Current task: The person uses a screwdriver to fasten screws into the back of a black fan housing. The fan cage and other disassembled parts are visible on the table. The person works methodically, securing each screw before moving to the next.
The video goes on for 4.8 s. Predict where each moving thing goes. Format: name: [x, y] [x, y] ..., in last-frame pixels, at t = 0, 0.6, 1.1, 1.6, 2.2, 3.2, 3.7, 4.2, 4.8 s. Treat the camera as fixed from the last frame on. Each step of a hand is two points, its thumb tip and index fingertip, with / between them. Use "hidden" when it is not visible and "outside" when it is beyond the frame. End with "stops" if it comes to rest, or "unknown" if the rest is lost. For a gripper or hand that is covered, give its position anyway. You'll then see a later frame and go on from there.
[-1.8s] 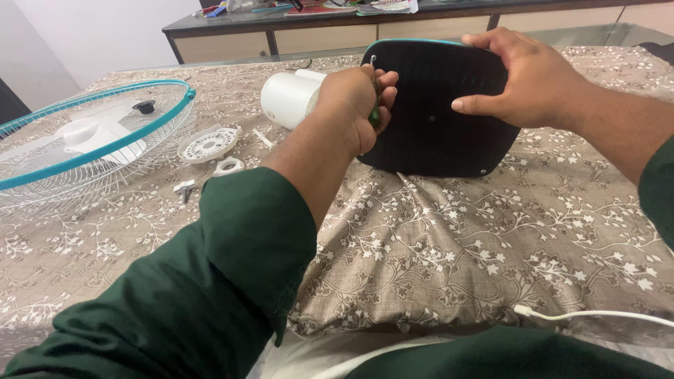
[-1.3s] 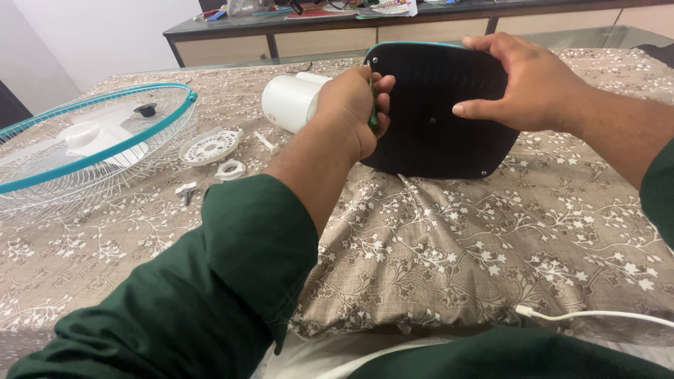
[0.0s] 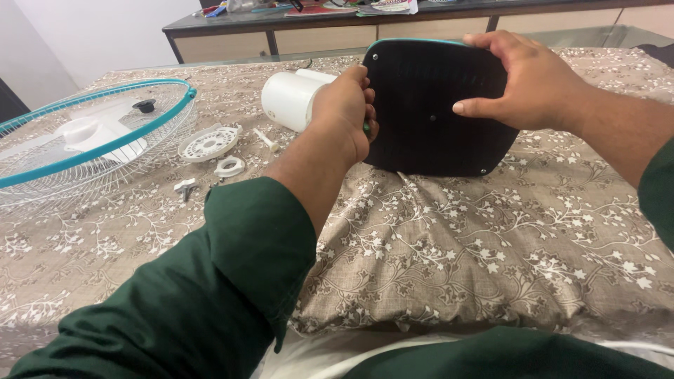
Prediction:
green-handled screwdriver: [365, 124] [369, 124] [373, 121] [376, 134] [375, 133] [376, 57] [376, 55] [380, 52] [376, 58]
left hand: [363, 68]/[364, 82] [366, 68]/[366, 80] [363, 62]/[370, 76] [379, 82]/[389, 90] [381, 85]/[387, 90] [376, 62]/[370, 63] [377, 58]/[369, 56] [380, 52]/[365, 52] [374, 64]/[374, 50]

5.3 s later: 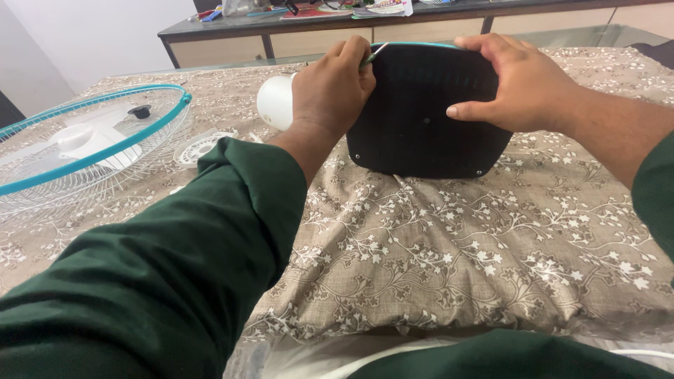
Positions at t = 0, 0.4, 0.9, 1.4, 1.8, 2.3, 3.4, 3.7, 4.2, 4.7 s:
green-handled screwdriver: [368, 60] [368, 61] [369, 62] [369, 63] [371, 60] [370, 63] [366, 68] [371, 69] [362, 162] [341, 154]
left hand: [364, 64]/[361, 58] [372, 63]/[357, 63] [370, 64]/[358, 65] [372, 65]/[360, 61] [370, 60]/[358, 62] [372, 66]/[363, 58] [377, 66]/[357, 62] [376, 70]/[363, 69] [374, 177]/[354, 175] [358, 171]/[340, 170]

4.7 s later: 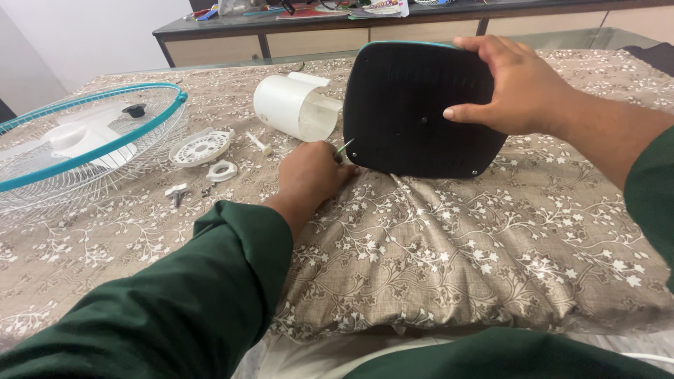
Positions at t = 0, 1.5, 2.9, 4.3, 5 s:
green-handled screwdriver: [338, 153] [285, 151] [398, 161] [529, 123] [531, 102]
left hand: [355, 170]/[337, 169] [292, 169]/[286, 170] [408, 155]/[410, 155] [427, 120]/[433, 37] [426, 114]/[432, 34]
right hand: [454, 117]/[464, 43] [467, 151]/[470, 131] [477, 140]/[493, 145] [527, 109]/[509, 121] [536, 92]/[521, 104]

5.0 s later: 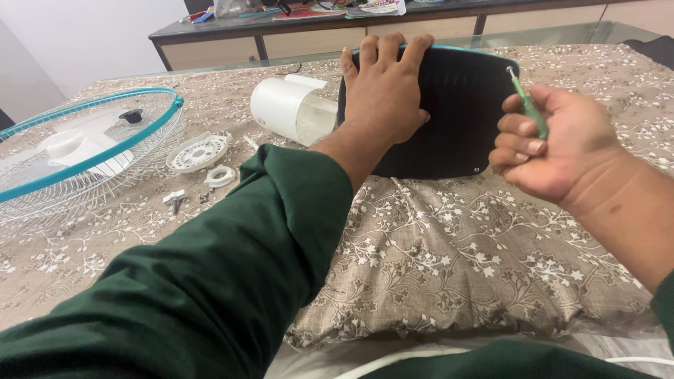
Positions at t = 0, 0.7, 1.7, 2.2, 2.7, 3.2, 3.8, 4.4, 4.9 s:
green-handled screwdriver: [528, 103] [521, 80] [529, 101] [530, 107] [540, 107] [524, 95] [512, 104] [507, 112] [558, 138]
left hand: [423, 117]/[427, 37] [421, 97]/[441, 33] [413, 80]/[417, 45] stops
right hand: [533, 94]/[518, 105] [513, 55]/[514, 78] [527, 68]/[512, 94] [495, 80]/[507, 101] [536, 70]/[517, 96] [528, 70]/[514, 87] [506, 69]/[505, 82] [513, 75]/[526, 90] [542, 52]/[538, 80]

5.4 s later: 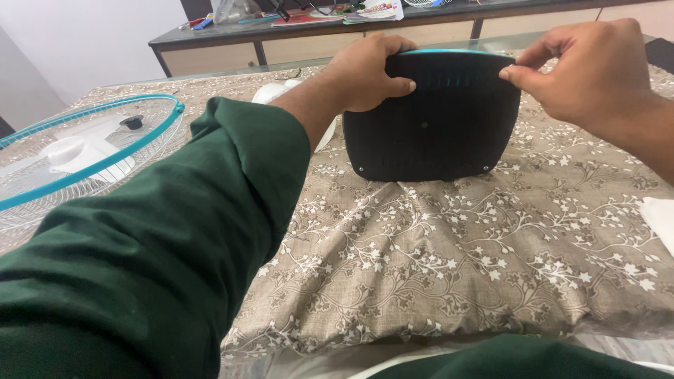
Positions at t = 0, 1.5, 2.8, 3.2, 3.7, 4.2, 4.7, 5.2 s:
small silver screw: [513, 66] [510, 70] [509, 70] [509, 68] [512, 67] [498, 134] [467, 149] [446, 174]
left hand: [411, 88]/[412, 50] [409, 91]/[412, 53] [411, 92]/[412, 51] [409, 92]/[412, 51] [409, 92]/[411, 52] [400, 99]/[400, 45] [472, 126]/[475, 132] [448, 165]/[452, 177]
right hand: [513, 74]/[531, 72] [509, 80]/[519, 69] [511, 74]/[523, 70] [502, 79]/[524, 67] [513, 74]/[529, 70] [503, 138]/[512, 131] [477, 157]/[481, 144] [452, 180]/[460, 171]

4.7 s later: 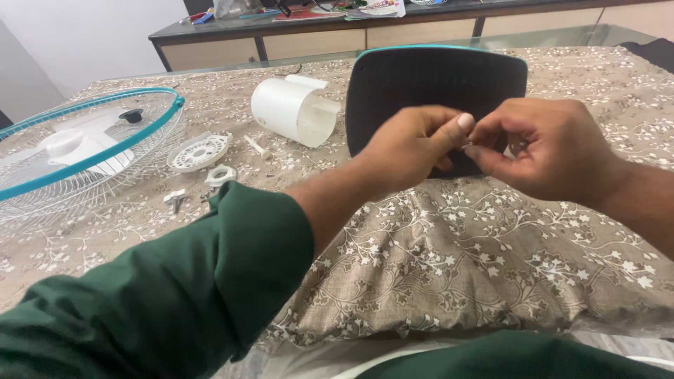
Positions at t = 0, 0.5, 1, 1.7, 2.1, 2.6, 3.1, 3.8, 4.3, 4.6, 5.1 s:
green-handled screwdriver: hidden hidden hidden hidden [465, 147] [384, 140] [340, 191] stops
small silver screw: [468, 143] [446, 168] hidden hidden [243, 191] stops
left hand: [472, 122]/[474, 128] [447, 160]/[451, 173] [299, 182]/[296, 177] [298, 173]/[290, 163] [468, 197]/[454, 195] [389, 163]/[392, 174] [346, 202]/[334, 211] [347, 206]/[338, 211] stops
right hand: [476, 153]/[481, 140] [451, 175]/[459, 166] [494, 198]/[511, 195] [496, 200]/[511, 191] [458, 115]/[452, 119] [466, 143]/[482, 124] [478, 138]/[496, 122] [478, 144]/[478, 139] stops

